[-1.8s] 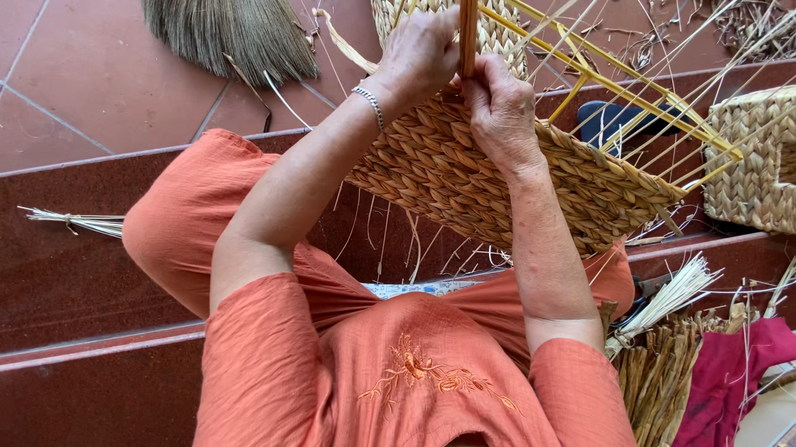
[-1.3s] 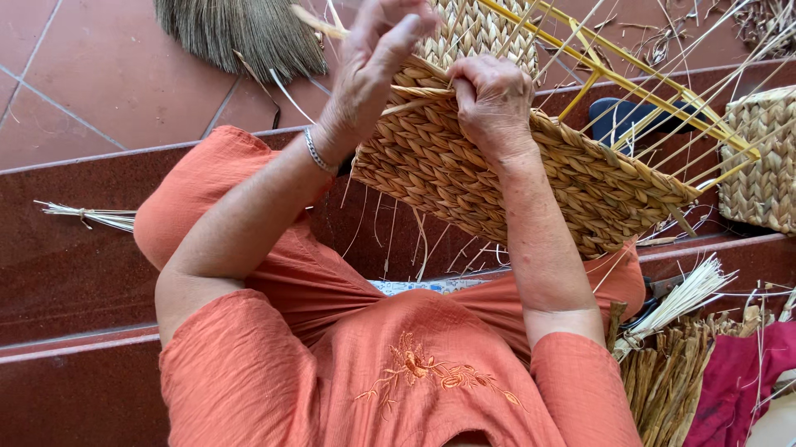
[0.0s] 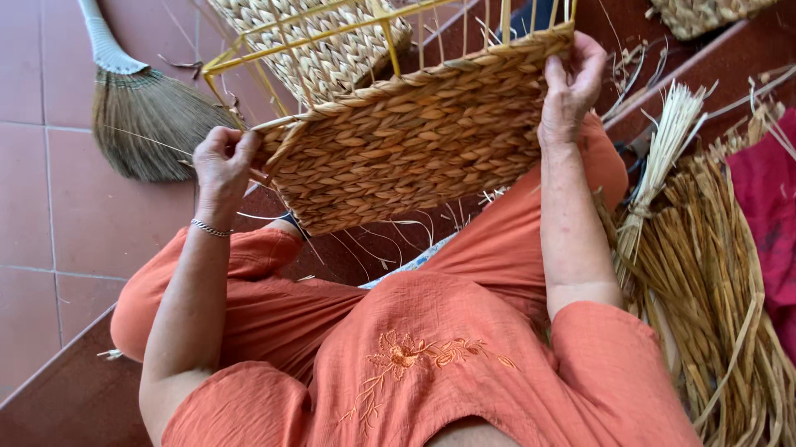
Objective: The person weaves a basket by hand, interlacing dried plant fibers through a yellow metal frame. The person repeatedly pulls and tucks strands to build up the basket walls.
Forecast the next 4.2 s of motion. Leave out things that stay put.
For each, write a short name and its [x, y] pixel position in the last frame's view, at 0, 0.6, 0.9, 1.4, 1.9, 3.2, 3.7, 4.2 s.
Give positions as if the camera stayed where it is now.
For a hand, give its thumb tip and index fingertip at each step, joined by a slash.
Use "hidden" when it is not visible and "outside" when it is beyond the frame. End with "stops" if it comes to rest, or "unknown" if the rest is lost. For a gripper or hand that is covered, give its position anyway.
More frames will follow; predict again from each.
partly woven basket with yellow metal frame: [398, 106] [391, 111] [404, 114] [416, 110] [407, 103] [385, 99] [399, 92] [393, 94]
dried brown fiber strand: hidden [631, 223] [609, 205] [284, 160] [120, 135] [238, 135] [253, 45] [243, 54]
left hand: [252, 131]/[248, 141] [217, 145]/[208, 140] [257, 134]/[256, 119] [183, 93]/[216, 83] [234, 81]/[224, 77] [292, 111]/[258, 99] [303, 97]/[298, 92] [215, 88]/[239, 93]
right hand: [550, 52]/[569, 32] [658, 222]/[670, 203] [614, 218]/[622, 219] [362, 173]/[359, 163] [320, 79]/[319, 79] [302, 104]/[296, 98] [308, 86]/[308, 86] [304, 80]/[302, 78]

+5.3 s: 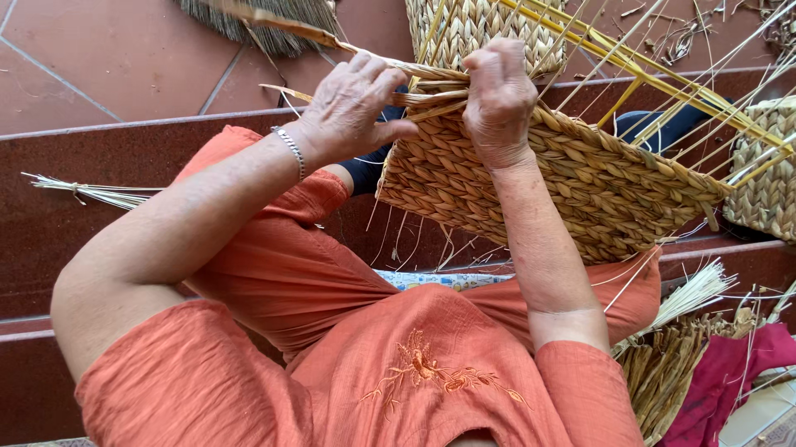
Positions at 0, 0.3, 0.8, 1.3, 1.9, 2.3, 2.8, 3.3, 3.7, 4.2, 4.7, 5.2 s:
partly woven basket with yellow metal frame: [560, 147] [552, 146] [551, 148] [550, 149] [549, 152] [547, 146] [548, 146] [544, 150] [541, 139] [537, 139] [536, 144] [536, 137]
dried brown fiber strand: [323, 40] [395, 89] [395, 4] [386, 31] [372, 16] [382, 60] [403, 70] [410, 39] [448, 5] [445, 5] [437, 1] [453, 6]
left hand: [405, 124]/[396, 79] [392, 106]/[379, 101] [419, 79]/[429, 55] [384, 33]/[414, 66] [402, 77]/[415, 111] [391, 80]/[365, 26] [403, 115]/[386, 78] [402, 29]/[397, 7] [442, 37]/[437, 35] [430, 16]/[432, 24] [410, 30]/[416, 29] [433, 24]/[444, 12]
right hand: [469, 56]/[475, 55] [453, 99]/[451, 73] [469, 74]/[471, 74] [465, 60]/[468, 63] [465, 58]/[464, 63] [440, 84]/[439, 77] [455, 52]/[459, 53] [433, 75]/[438, 73] [449, 63]/[459, 47] [447, 66]/[463, 44] [445, 61]/[445, 38] [439, 53]/[436, 48]

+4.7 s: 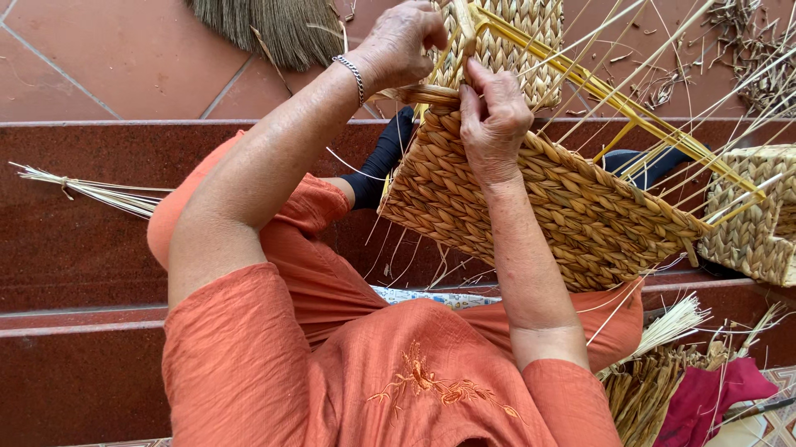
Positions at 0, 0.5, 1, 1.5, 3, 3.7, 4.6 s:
partly woven basket with yellow metal frame: [547, 168] [548, 161] [546, 163] [554, 177] [530, 161] [524, 162] [525, 168]
dried brown fiber strand: [465, 25] [479, 31] [421, 67] [406, 67] [422, 36] [459, 142] [484, 150]
left hand: [434, 48]/[440, 48] [459, 46]/[470, 35] [375, 1]/[386, 17] [495, 106]/[505, 99] [439, 54]/[423, 41] [440, 42]/[454, 62] [460, 54]/[458, 63]
right hand: [468, 81]/[472, 61] [462, 73]/[460, 69] [506, 103]/[505, 93] [541, 77]/[509, 118] [455, 129]/[458, 122] [472, 56]/[476, 60] [481, 184]/[509, 194]

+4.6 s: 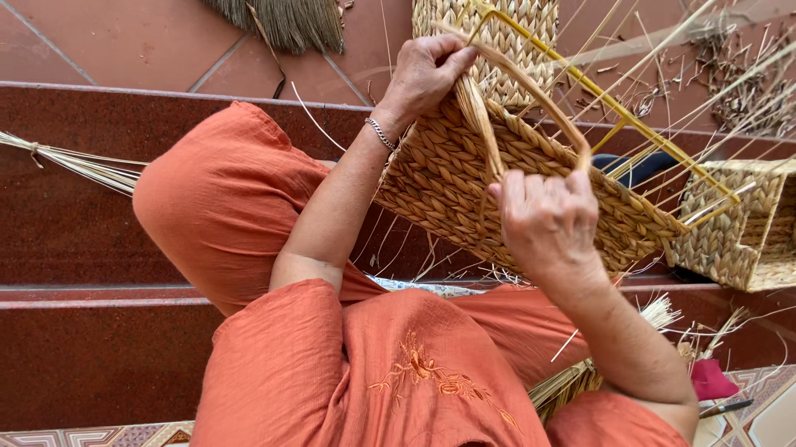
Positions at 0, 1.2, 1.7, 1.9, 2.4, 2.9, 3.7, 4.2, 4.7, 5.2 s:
partly woven basket with yellow metal frame: [529, 168] [558, 174] [558, 169] [560, 172] [565, 172] stops
dried brown fiber strand: [491, 149] [546, 152] [537, 140] [560, 172] [565, 172] hidden hidden hidden hidden hidden
left hand: [470, 52]/[467, 61] [483, 67]/[494, 69] [483, 106]/[468, 90] [517, 118]/[480, 88] [488, 89]/[524, 49] [472, 102]/[471, 98] [504, 37]/[512, 24] [498, 77]/[517, 78] [524, 80]/[511, 82] [485, 77]/[495, 78]
right hand: [490, 181]/[516, 193] [489, 134]/[494, 120] [551, 82]/[553, 82] [552, 94]/[541, 102] [557, 92]/[549, 99] [504, 96]/[531, 99] [518, 140]/[551, 135] [563, 118]/[567, 122] [585, 126]/[585, 129] [520, 103]/[543, 114]

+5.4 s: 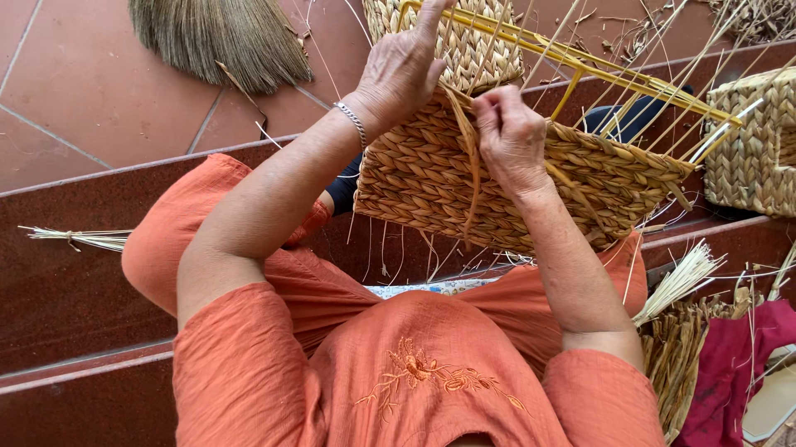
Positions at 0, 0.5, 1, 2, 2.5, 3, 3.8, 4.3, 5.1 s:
partly woven basket with yellow metal frame: [522, 143] [526, 147] [525, 151] [534, 145] stops
left hand: [424, 53]/[437, 17] [452, 81]/[466, 67] [471, 80]/[471, 71] [469, 72]/[471, 69] [485, 123]/[473, 105] [460, 98]/[471, 90] [487, 98]/[505, 88] [512, 91]/[509, 88] [500, 63]/[515, 49]
right hand: [470, 98]/[486, 98] [503, 110]/[510, 102] [518, 103]/[525, 99] [501, 136]/[511, 118] [543, 99]/[552, 100] [495, 101]/[527, 104] [555, 116]/[557, 105] [554, 112]/[551, 110] [532, 152]/[557, 143]

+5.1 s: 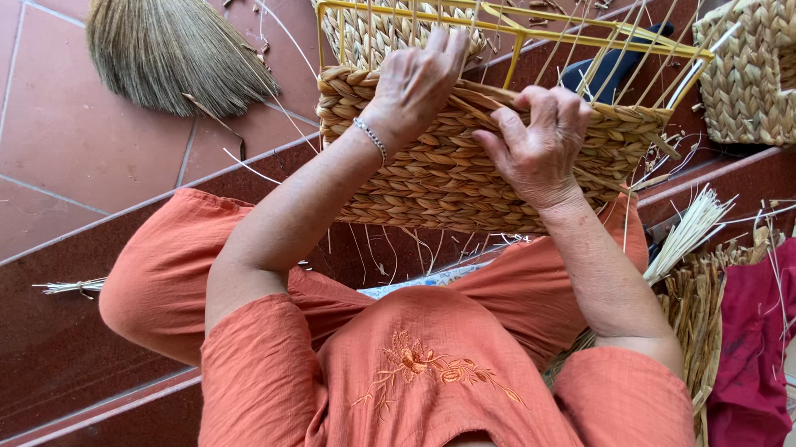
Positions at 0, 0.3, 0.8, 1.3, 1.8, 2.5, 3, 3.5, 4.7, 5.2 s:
partly woven basket with yellow metal frame: [488, 122] [481, 120] [481, 119] [488, 133] [456, 126] [470, 119] [490, 148] [502, 132] [493, 127] [493, 124]
long dried brown fiber strand: hidden hidden hidden hidden hidden [711, 268] [685, 211] [616, 160] [610, 163] [558, 149]
left hand: [435, 46]/[446, 28] [442, 69]/[459, 66] [463, 73]/[455, 66] [443, 79]/[441, 72] [380, 67]/[390, 38] [401, 66]/[400, 50] [447, 90]/[444, 86] [438, 120]/[434, 120] [478, 103]/[486, 86] [478, 84]/[495, 57]
right hand: [479, 127]/[501, 112] [512, 102]/[523, 100] [522, 92]/[528, 87] [487, 95]/[512, 96] [728, 245]/[727, 241] [703, 261]/[713, 265] [603, 131]/[610, 135] [469, 94]/[486, 97] [498, 75]/[508, 80] [503, 76]/[511, 74]

